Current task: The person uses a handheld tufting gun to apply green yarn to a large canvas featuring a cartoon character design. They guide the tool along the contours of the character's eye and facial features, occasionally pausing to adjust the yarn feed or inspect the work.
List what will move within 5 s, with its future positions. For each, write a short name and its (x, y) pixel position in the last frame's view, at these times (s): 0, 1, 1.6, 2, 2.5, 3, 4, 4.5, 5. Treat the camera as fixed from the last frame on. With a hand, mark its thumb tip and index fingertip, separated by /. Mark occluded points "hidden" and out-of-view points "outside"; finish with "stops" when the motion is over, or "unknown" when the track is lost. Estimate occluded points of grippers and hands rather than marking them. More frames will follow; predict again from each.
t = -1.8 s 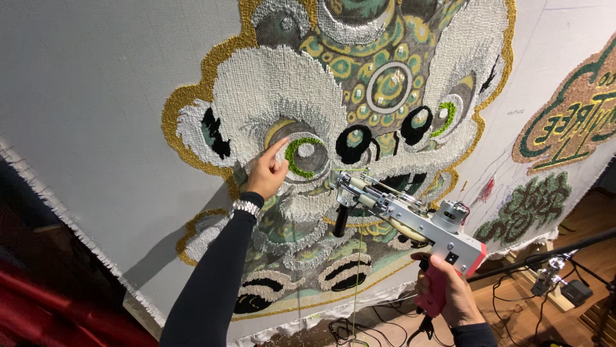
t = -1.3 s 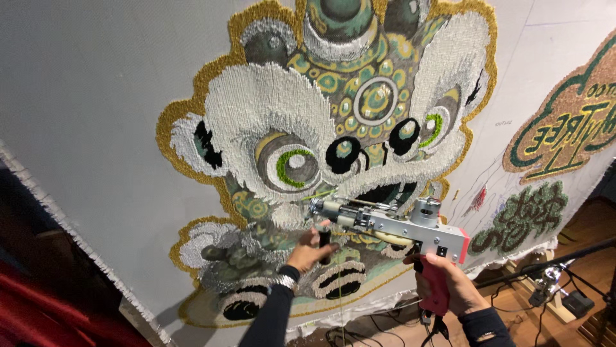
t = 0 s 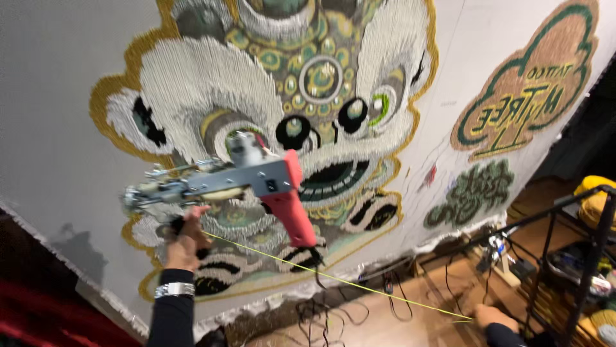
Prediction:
silver and pink tufting gun: (236, 180) (254, 273) (281, 242) (311, 227) (346, 231) (352, 233) (340, 177) (376, 165) (374, 172)
green yarn strand: (337, 280) (357, 138) (323, 202) (301, 244) stops
left hand: (196, 211)/(208, 211) (209, 272)/(205, 285) (228, 261)/(228, 263) (254, 244)/(259, 255) (286, 245)/(286, 249) (293, 244)/(294, 248) (280, 196)/(288, 193) (305, 184)/(311, 182) (304, 200)/(309, 197)
right hand: (472, 307)/(474, 312) (364, 101)/(369, 101) (349, 231)/(343, 219) (332, 245)/(332, 250) (370, 246)/(364, 257) (377, 247)/(372, 262) (367, 196)/(366, 205) (409, 184)/(401, 193) (414, 193)/(404, 203)

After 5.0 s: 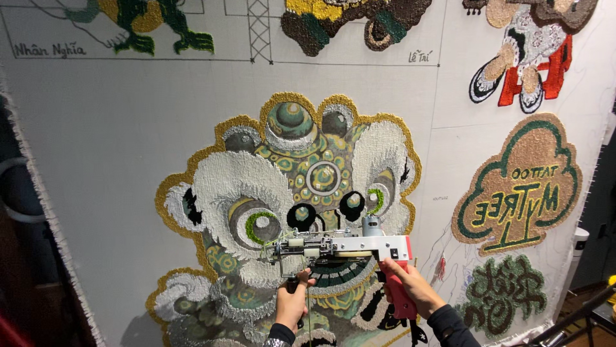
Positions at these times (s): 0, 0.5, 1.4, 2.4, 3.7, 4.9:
silver and pink tufting gun: (358, 246) (356, 257) (345, 277) (349, 287) (342, 286) (322, 279)
left hand: (303, 270)/(310, 272) (300, 274)/(305, 277) (293, 292)/(298, 289) (300, 295)/(302, 300) (303, 291)/(305, 299) (294, 284)/(297, 290)
right hand: (389, 259)/(387, 273) (386, 266)/(369, 293) (367, 289)/(351, 312) (367, 302)/(354, 322) (345, 299)/(348, 311) (312, 288)/(318, 296)

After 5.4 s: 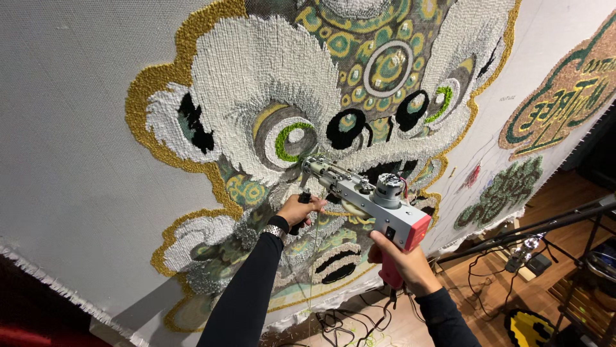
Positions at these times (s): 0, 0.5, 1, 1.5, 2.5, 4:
silver and pink tufting gun: (371, 203) (369, 203) (371, 200) (376, 200) (416, 209) (392, 202)
left hand: (323, 200)/(321, 204) (318, 193)/(308, 208) (317, 190)/(306, 205) (327, 193)/(315, 188) (355, 206)/(355, 202) (342, 203)/(340, 204)
right hand: (376, 233)/(376, 241) (371, 232)/(373, 241) (371, 232)/(372, 241) (381, 233)/(379, 241) (434, 245)/(413, 244) (409, 234)/(394, 240)

